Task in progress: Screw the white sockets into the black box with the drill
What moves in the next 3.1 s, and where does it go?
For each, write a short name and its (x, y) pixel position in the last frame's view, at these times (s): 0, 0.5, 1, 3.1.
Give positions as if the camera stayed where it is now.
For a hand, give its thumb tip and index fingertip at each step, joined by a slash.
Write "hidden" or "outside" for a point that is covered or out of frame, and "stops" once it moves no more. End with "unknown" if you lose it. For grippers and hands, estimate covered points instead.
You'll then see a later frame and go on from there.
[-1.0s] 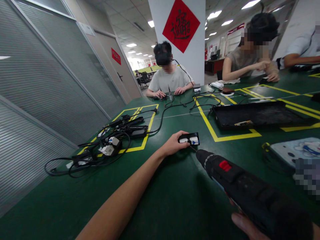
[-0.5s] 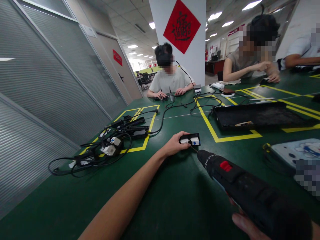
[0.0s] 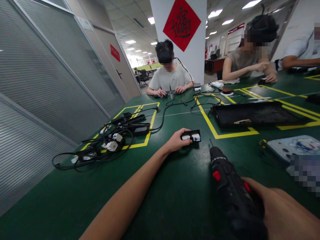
black cordless drill: (233, 193) (214, 183) (215, 188) (215, 188)
right hand: (243, 210)/(231, 189) (224, 191)/(229, 186) (198, 142)/(196, 135) (203, 142)/(197, 133)

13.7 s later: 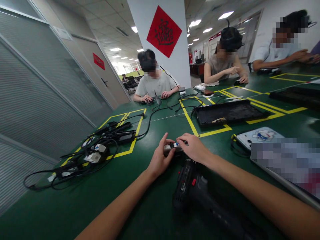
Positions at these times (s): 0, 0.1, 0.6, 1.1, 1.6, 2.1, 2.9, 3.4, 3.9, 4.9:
left hand: (174, 150)/(168, 133) (174, 150)/(167, 133) (175, 150)/(171, 142) (176, 152)/(172, 143) (177, 154)/(173, 143) (176, 151)/(177, 143) (176, 158)/(178, 147) (178, 157)/(178, 146) (177, 156)/(178, 149) unknown
right hand: (178, 141)/(175, 142) (177, 140)/(173, 141) (173, 143)/(171, 144) (174, 142)/(172, 143) (174, 144)/(172, 145) (174, 146)/(171, 147) (176, 151)/(173, 153) (177, 150)/(175, 150) (176, 144)/(176, 146) (199, 202)/(201, 181)

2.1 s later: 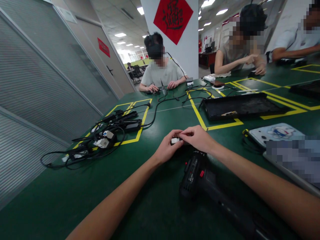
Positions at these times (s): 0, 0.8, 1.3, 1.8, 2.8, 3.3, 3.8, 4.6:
black cordless drill: (199, 175) (199, 175) (199, 175) (199, 175) (197, 176) hidden hidden (113, 157)
left hand: (184, 142)/(185, 134) (183, 149)/(185, 138) (185, 148)/(185, 138) (184, 147)/(186, 140) unknown
right hand: (181, 136)/(179, 138) (183, 142)/(180, 143) (184, 141)/(182, 141) (184, 135)/(183, 137) (206, 193)/(208, 173) unknown

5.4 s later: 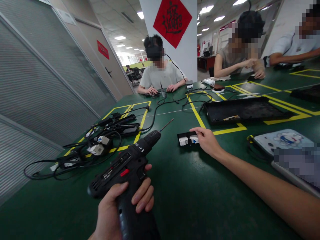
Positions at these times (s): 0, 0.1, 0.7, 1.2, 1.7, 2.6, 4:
black cordless drill: (125, 173) (123, 175) (131, 177) (126, 177) (129, 177) (128, 183) hidden
left hand: (130, 181)/(150, 166) (130, 183)/(149, 164) (133, 194)/(154, 182) (135, 196)/(152, 178) (138, 194)/(153, 179) (137, 205)/(154, 186) unknown
right hand: (198, 132)/(190, 131) (198, 131)/(191, 131) (191, 136)/(189, 129) (187, 144)/(187, 131) stops

